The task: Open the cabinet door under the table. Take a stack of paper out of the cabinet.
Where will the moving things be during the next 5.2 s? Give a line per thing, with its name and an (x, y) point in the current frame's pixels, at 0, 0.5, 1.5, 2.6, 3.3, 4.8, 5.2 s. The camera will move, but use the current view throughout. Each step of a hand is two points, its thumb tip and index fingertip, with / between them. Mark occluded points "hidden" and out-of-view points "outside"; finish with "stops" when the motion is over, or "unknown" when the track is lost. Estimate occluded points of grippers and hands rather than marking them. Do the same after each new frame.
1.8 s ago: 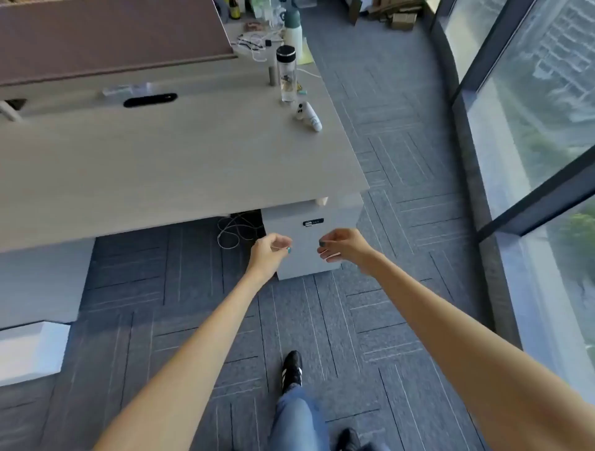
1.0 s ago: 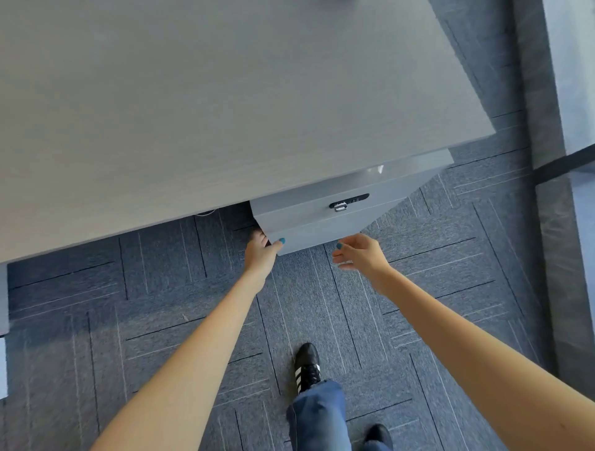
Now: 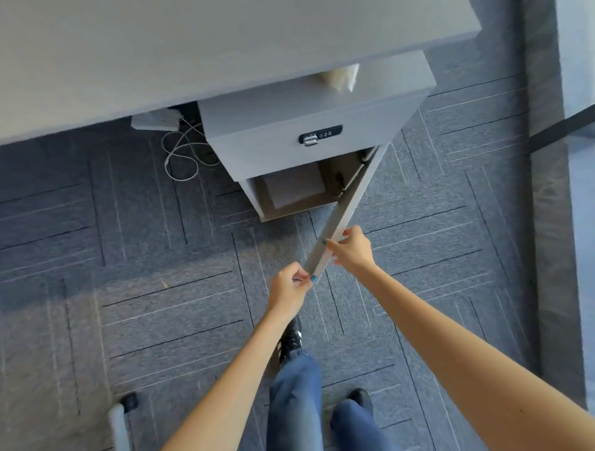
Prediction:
gray cabinet door: (346, 212) (379, 217) (385, 207) stops
stack of white paper: (294, 185) (294, 185) (294, 185) (288, 167) (288, 169) (328, 235) (327, 300)
left hand: (311, 281)/(307, 283) (363, 304)/(378, 300) (313, 224)/(324, 222) (284, 182)/(260, 177) (284, 179)/(263, 179) (292, 261)/(289, 261) (281, 350)/(270, 362)
right hand: (323, 241)/(339, 237) (423, 259)/(426, 248) (353, 224)/(342, 215) (312, 177)/(323, 167) (314, 175)/(320, 169) (381, 251)/(377, 247) (408, 326)/(410, 328)

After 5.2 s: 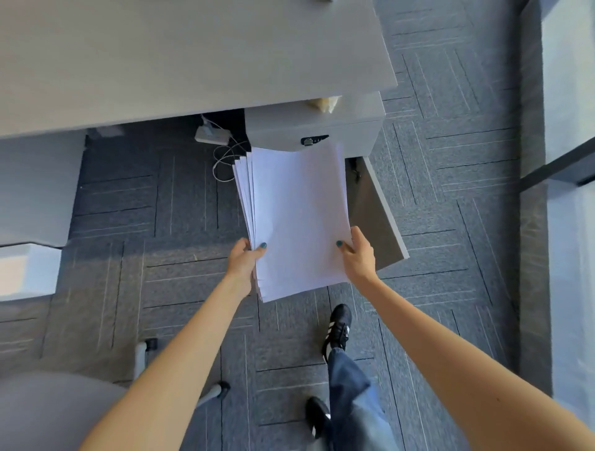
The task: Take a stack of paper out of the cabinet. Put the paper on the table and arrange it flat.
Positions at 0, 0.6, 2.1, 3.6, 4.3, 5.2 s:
stack of white paper: (297, 221) (233, 132) outside outside outside outside
left hand: (268, 249)/(260, 252) (192, 174)/(200, 168) outside outside outside outside
right hand: (344, 244)/(344, 244) (316, 181)/(319, 180) outside outside outside outside

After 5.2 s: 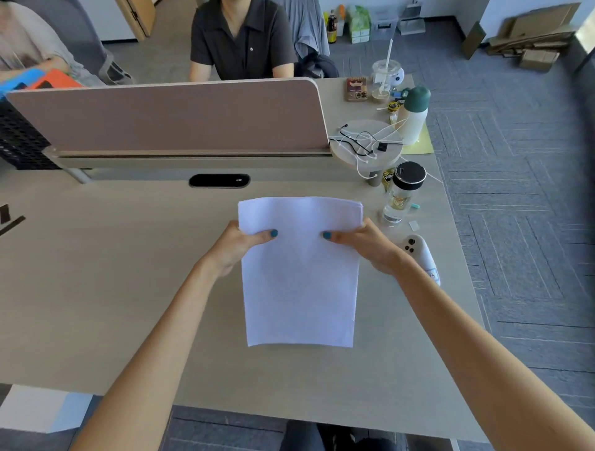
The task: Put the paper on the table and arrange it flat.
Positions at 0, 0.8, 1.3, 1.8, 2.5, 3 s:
stack of white paper: (300, 272) (283, 247) (284, 254) stops
left hand: (279, 234)/(280, 222) (269, 212)/(263, 216) (267, 219)/(248, 215) (257, 218)/(250, 213) (267, 221)/(270, 212) (268, 224)/(271, 212)
right hand: (325, 237)/(320, 227) (302, 215)/(306, 217) (311, 226)/(321, 216) (309, 229)/(320, 216) (295, 230)/(302, 213) (295, 230)/(303, 213)

